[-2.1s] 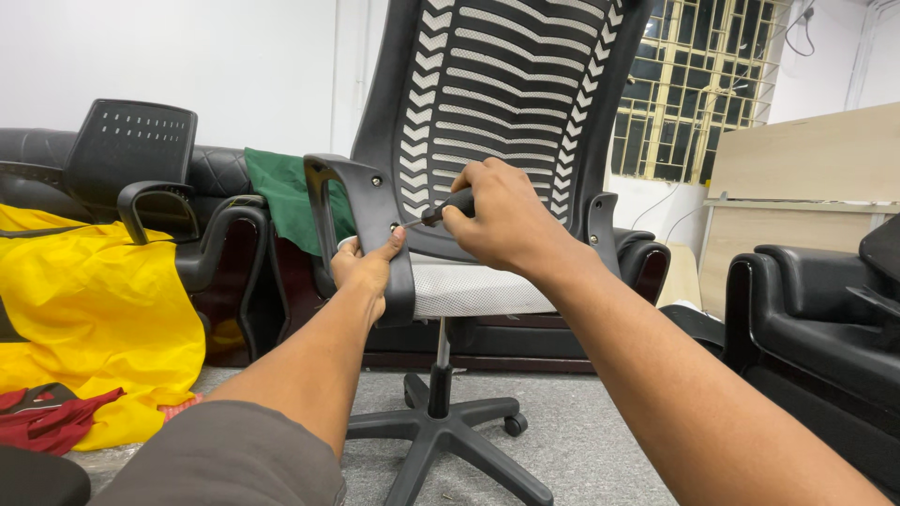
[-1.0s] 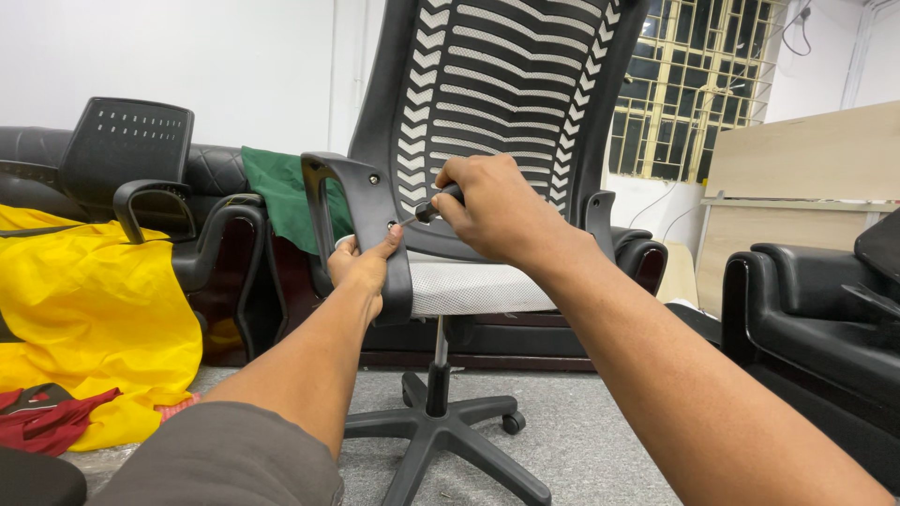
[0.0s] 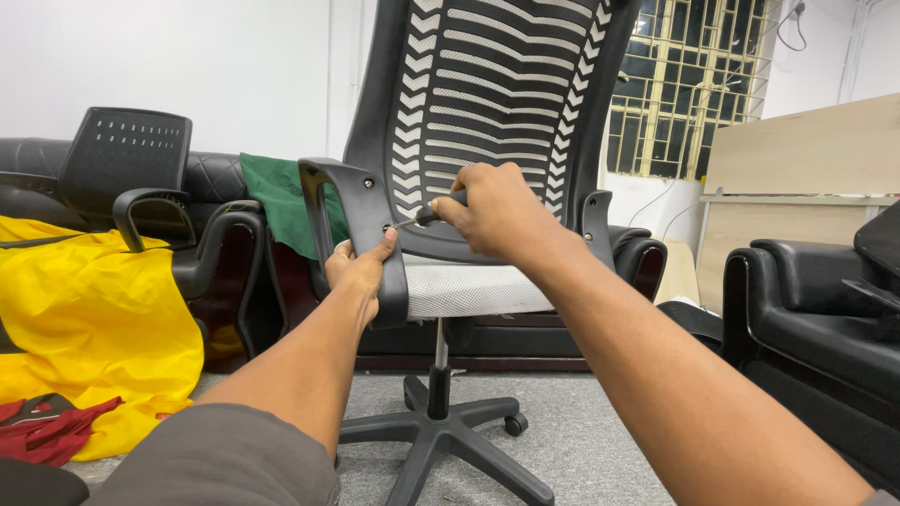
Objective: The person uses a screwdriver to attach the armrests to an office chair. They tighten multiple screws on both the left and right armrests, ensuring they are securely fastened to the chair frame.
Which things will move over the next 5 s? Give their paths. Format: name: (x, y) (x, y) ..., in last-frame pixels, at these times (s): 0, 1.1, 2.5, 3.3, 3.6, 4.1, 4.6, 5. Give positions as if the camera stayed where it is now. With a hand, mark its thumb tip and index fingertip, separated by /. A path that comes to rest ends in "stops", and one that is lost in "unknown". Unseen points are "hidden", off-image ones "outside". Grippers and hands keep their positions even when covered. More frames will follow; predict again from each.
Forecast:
black-handled screwdriver: (433, 212) (428, 214) (433, 217) (433, 225) (424, 230) (432, 210) (431, 215) (420, 224)
right hand: (434, 205)/(458, 204) (428, 199)/(452, 200) (438, 221)/(451, 201) (440, 230)/(452, 216) (431, 212)/(458, 227) (443, 216)/(447, 198) (438, 216)/(452, 192) (424, 212)/(455, 213)

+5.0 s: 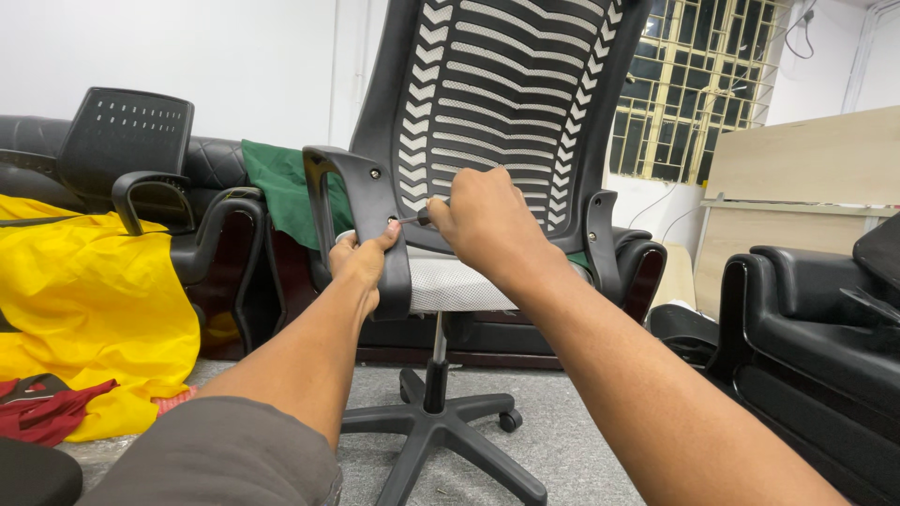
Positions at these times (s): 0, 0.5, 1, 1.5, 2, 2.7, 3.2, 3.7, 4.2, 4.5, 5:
black-handled screwdriver: (426, 216) (435, 209) (444, 216) (437, 230) (429, 216) (434, 204) (429, 200) (446, 205) (432, 216) (430, 207) (441, 212)
right hand: (430, 204)/(461, 206) (438, 206)/(454, 191) (452, 217)/(468, 192) (448, 224)/(464, 222) (437, 196)/(460, 215) (438, 190)/(461, 192) (435, 202)/(445, 185) (463, 212)/(472, 184) (441, 204)/(472, 203) (436, 196)/(451, 186) (457, 208)/(468, 184)

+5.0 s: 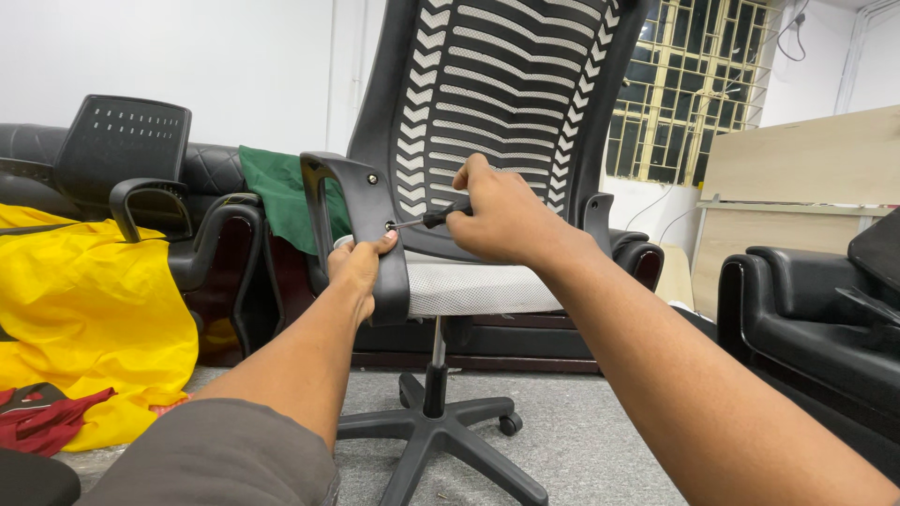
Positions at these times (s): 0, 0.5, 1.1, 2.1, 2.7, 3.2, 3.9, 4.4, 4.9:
black-handled screwdriver: (439, 216) (429, 225) (435, 224) (431, 226) (451, 225) (459, 195) (453, 182) stops
left hand: (393, 235)/(385, 238) (395, 237)/(386, 242) (390, 236)/(378, 238) (359, 252)/(340, 209) (374, 252)/(358, 211) (380, 188)/(366, 180) (400, 184)/(366, 183) (406, 189)/(365, 181) (407, 187)/(368, 185)
right hand: (455, 212)/(466, 188) (438, 214)/(465, 217) (447, 235)/(449, 211) (444, 204)/(475, 236) (465, 205)/(490, 242) (471, 208)/(481, 183) (466, 198)/(469, 172) (467, 152)/(487, 167) (469, 192)/(472, 164)

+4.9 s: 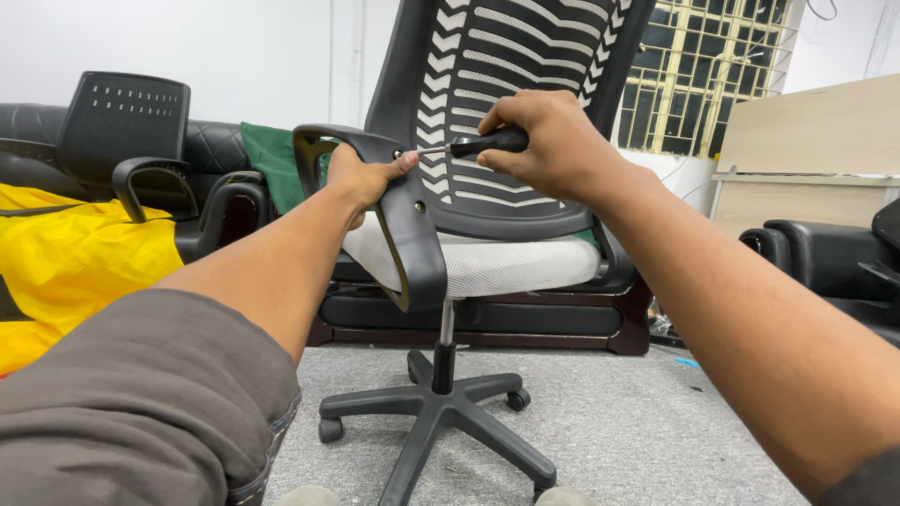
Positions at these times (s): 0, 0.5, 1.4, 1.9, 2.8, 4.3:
black-handled screwdriver: (471, 145) (471, 142) (477, 149) (473, 157) (483, 149) (482, 159)
left hand: (416, 158)/(376, 157) (413, 164)/(379, 162) (414, 167)/(388, 162) (415, 168)/(390, 164) (421, 167)/(392, 165) (419, 172)/(385, 163)
right hand: (483, 161)/(487, 131) (482, 147)/(472, 132) (483, 157)/(481, 139) (481, 149)/(491, 160) (493, 156)/(495, 143) (486, 156)/(505, 166)

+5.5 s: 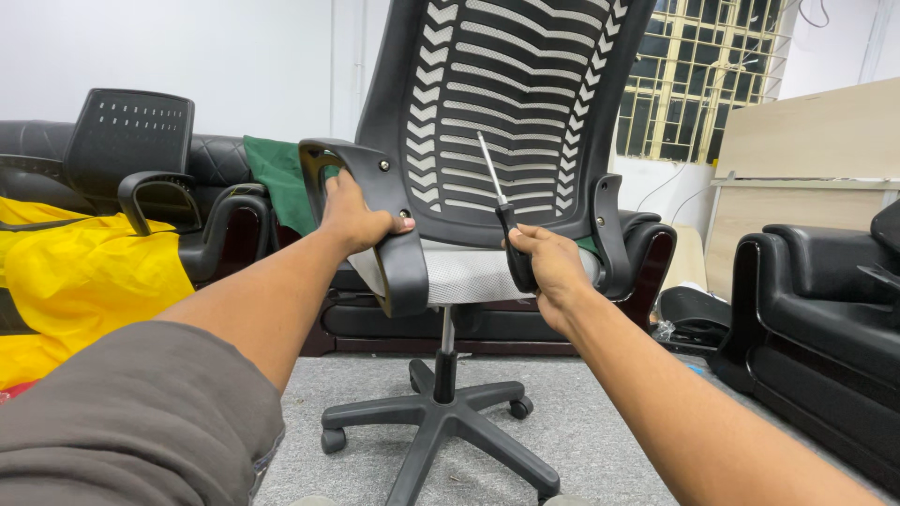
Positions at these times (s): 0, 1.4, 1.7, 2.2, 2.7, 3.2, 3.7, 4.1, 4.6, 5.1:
black-handled screwdriver: (508, 219) (543, 203) (552, 204) (545, 244) (542, 321) (624, 450) outside outside outside outside
left hand: (410, 226)/(349, 176) (423, 159)/(409, 148) (433, 170)/(417, 160) (436, 208)/(423, 196) (463, 289)/(468, 282) (493, 395)/(495, 386) (495, 457)/(496, 449) (485, 480)/(486, 471) (484, 468)/(484, 461) (487, 390)/(489, 385)
right hand: (514, 230)/(505, 230) (544, 212)/(540, 210) (551, 215)/(546, 215) (547, 247)/(538, 250) (546, 334)/(540, 330) (627, 468)/(625, 459) outside outside outside (633, 466)/(644, 449)

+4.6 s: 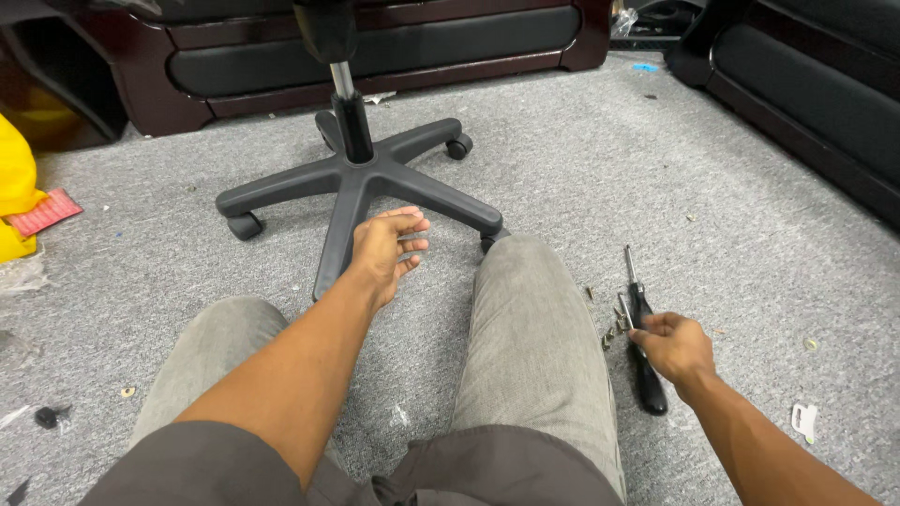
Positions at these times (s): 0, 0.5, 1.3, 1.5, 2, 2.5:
left hand: (416, 216)/(417, 210) (395, 112)/(400, 109) outside outside outside outside
right hand: (632, 335)/(646, 325) (586, 178)/(599, 159) outside outside outside outside

